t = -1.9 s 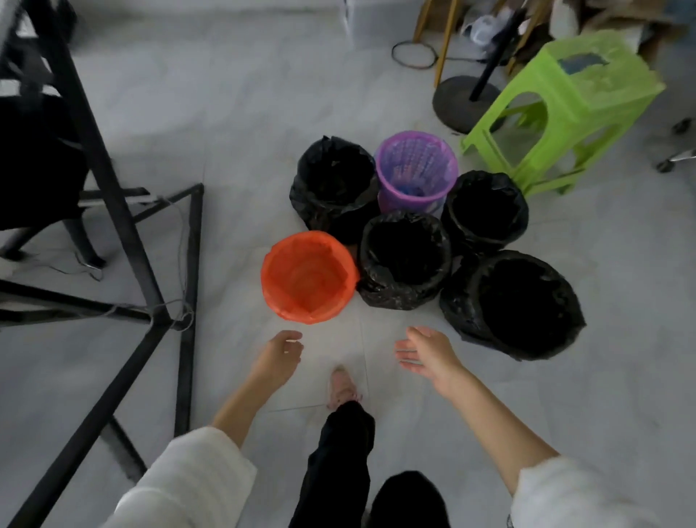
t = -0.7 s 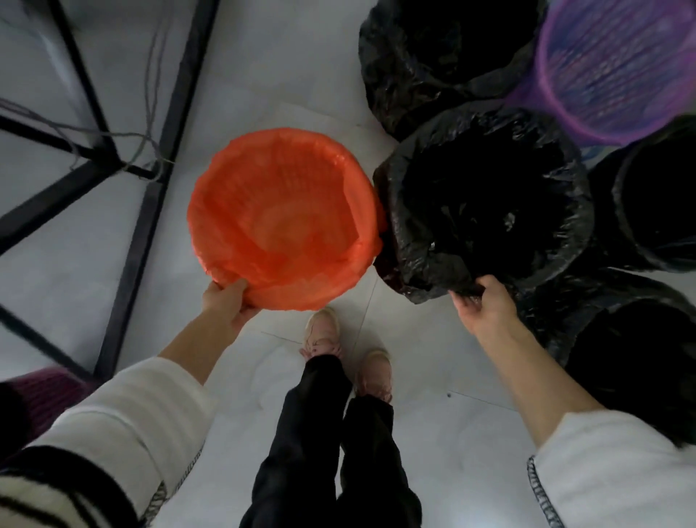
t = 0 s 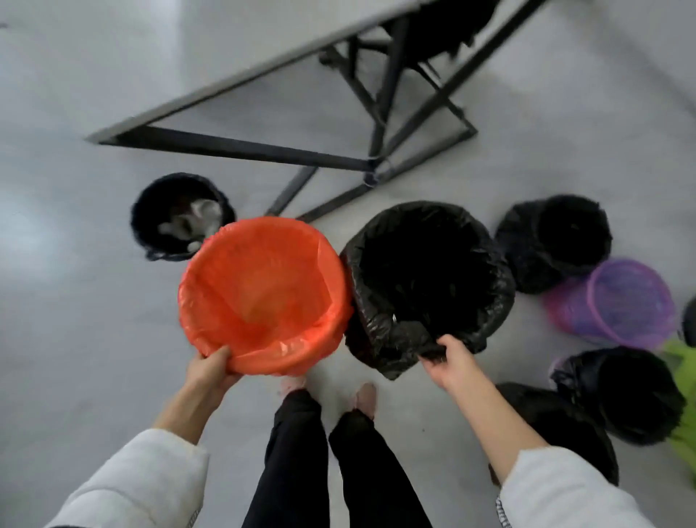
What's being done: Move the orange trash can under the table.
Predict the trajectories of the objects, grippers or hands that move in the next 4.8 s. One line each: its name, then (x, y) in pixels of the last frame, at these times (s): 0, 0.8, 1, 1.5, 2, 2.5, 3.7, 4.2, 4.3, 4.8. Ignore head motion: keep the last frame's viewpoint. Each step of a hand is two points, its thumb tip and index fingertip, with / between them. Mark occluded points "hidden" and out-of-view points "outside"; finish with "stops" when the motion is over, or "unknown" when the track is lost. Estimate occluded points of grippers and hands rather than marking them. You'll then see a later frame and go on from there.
orange-lined trash can: (265, 295) outside outside outside outside outside outside outside outside outside
black-lined trash can: (427, 285) (5, 246) outside outside outside outside outside outside outside outside
left hand: (231, 353)/(226, 345) outside outside outside outside outside outside outside outside outside
right hand: (433, 341)/(431, 338) (40, 293)/(64, 289) outside outside outside outside outside outside outside outside

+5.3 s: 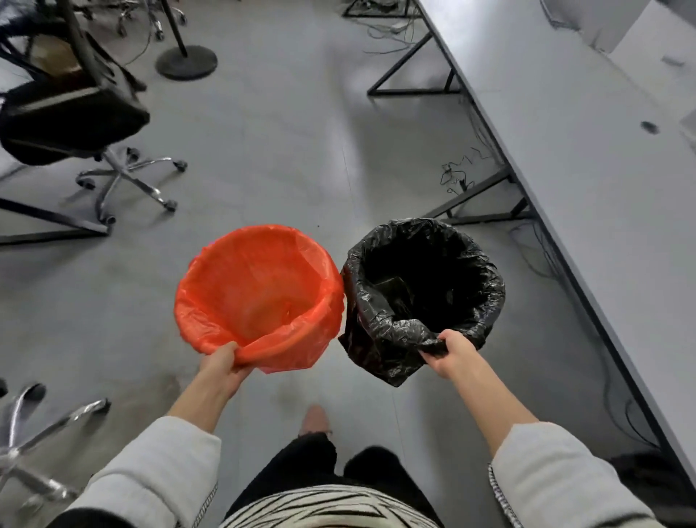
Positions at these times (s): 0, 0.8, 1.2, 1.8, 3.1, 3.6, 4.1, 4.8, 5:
orange-lined trash can: (260, 297) (316, 139) (328, 157) (330, 186) (310, 31) outside outside outside outside
black-lined trash can: (422, 295) (403, 148) (397, 168) (405, 196) (394, 191) stops
left hand: (236, 351)/(227, 347) (306, 157)/(298, 162) (317, 172)/(312, 174) (320, 202)/(317, 202) (285, 42)/(284, 42) outside outside outside outside
right hand: (433, 341)/(430, 339) (407, 165)/(405, 161) (397, 191)/(396, 184) (408, 218)/(405, 216) (338, 42)/(335, 37) outside outside outside outside

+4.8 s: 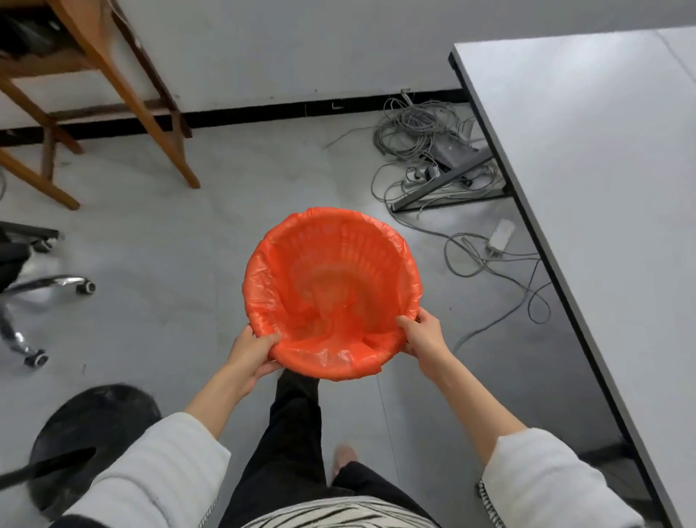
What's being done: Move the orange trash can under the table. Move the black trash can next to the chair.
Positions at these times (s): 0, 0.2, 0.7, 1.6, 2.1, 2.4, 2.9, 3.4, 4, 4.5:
orange-lined trash can: (333, 293) (335, 210) (363, 158) (379, 185) (378, 186) (378, 186) (378, 186) hidden hidden hidden
left hand: (284, 329)/(279, 320) (288, 221)/(285, 227) (325, 171)/(325, 169) (350, 198)/(352, 194) (341, 170)/(342, 175) (349, 144)/(353, 150) (412, 264)/(414, 276) outside unknown
right hand: (398, 323)/(393, 317) (391, 244)/(386, 236) (396, 179)/(395, 177) (401, 203)/(401, 204) (372, 191)/(375, 199) (369, 154)/(370, 160) (421, 336)/(426, 332) outside unknown

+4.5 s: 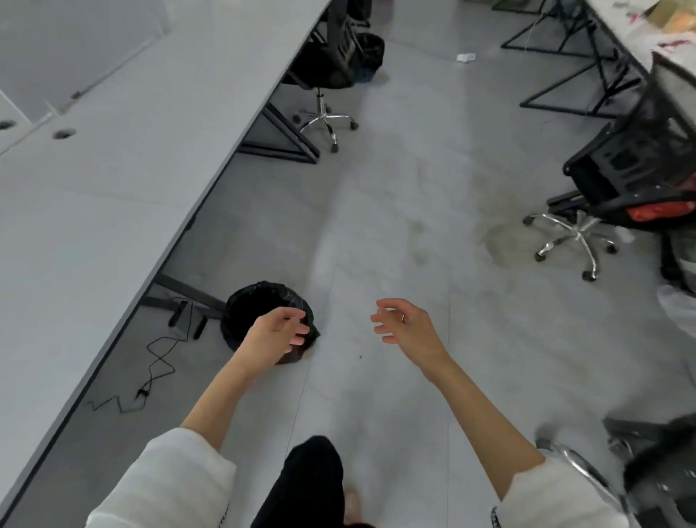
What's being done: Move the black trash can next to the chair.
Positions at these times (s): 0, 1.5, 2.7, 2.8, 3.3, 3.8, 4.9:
left hand: (296, 322)/(308, 320) outside outside outside outside outside outside
right hand: (379, 317)/(374, 312) outside outside outside outside outside outside

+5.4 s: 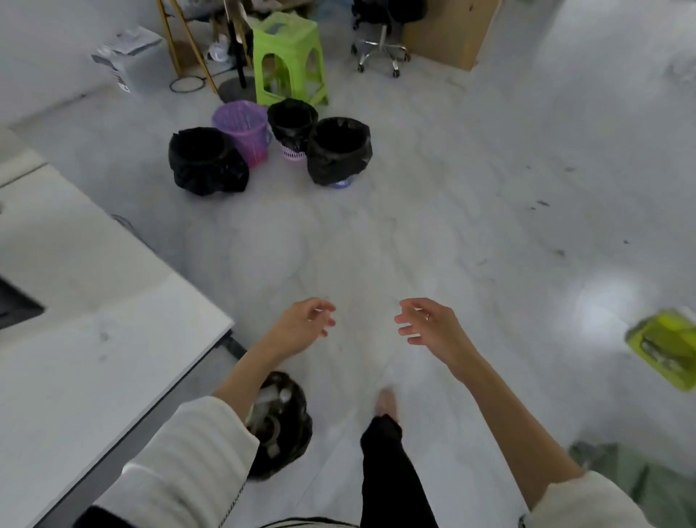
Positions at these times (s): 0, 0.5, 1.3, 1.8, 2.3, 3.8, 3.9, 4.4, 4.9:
large black-lined trash can: (338, 150) (338, 150) (338, 150) (345, 147) (330, 155) (291, 137) (285, 126) (202, 58) (117, 14)
black-lined trash can: (207, 160) (207, 160) (207, 160) (207, 160) (207, 160) (216, 150) (205, 137) (127, 79) (49, 29)
left hand: (325, 311)/(332, 310) (320, 169)/(327, 170) (271, 113)/(274, 113) (252, 150)/(253, 153) (236, 153)/(239, 165) (232, 155)/(233, 149) (221, 141)/(223, 137) (145, 83)/(146, 88) (69, 34)/(71, 36)
right hand: (402, 308)/(396, 310) (377, 138)/(374, 145) (319, 104)/(318, 112) (321, 148)/(316, 153) (311, 162)/(308, 161) (288, 128)/(283, 130) (281, 111)/(279, 118) (206, 46)/(201, 44) (123, 1)/outside

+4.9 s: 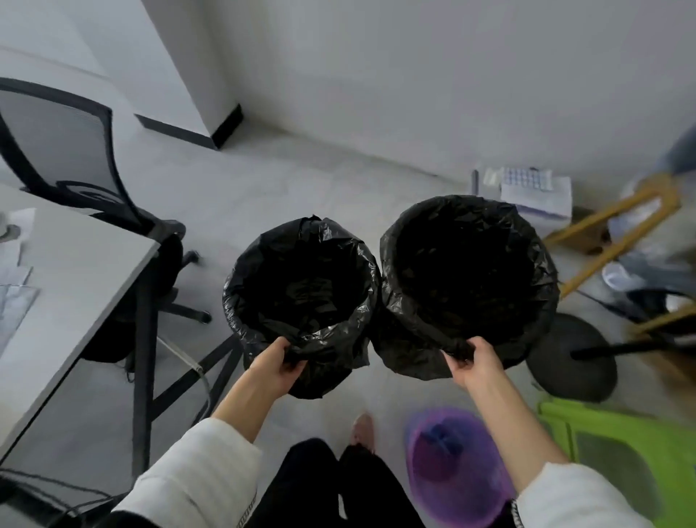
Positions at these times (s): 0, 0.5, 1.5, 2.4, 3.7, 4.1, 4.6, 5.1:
large black-lined trash can: (465, 285) (382, 162) (299, 187) (289, 198) outside outside outside outside
black-lined trash can: (302, 298) (272, 212) (265, 263) (245, 285) (159, 119) hidden hidden hidden
left hand: (296, 344)/(300, 341) (273, 247)/(273, 250) (284, 283)/(285, 288) (268, 298)/(271, 308) (153, 56)/(145, 64) (66, 28)/(62, 38) outside outside
right hand: (461, 339)/(456, 341) (389, 200)/(386, 203) (312, 199)/(320, 204) (311, 213)/(313, 213) (197, 20)/(198, 17) outside outside outside

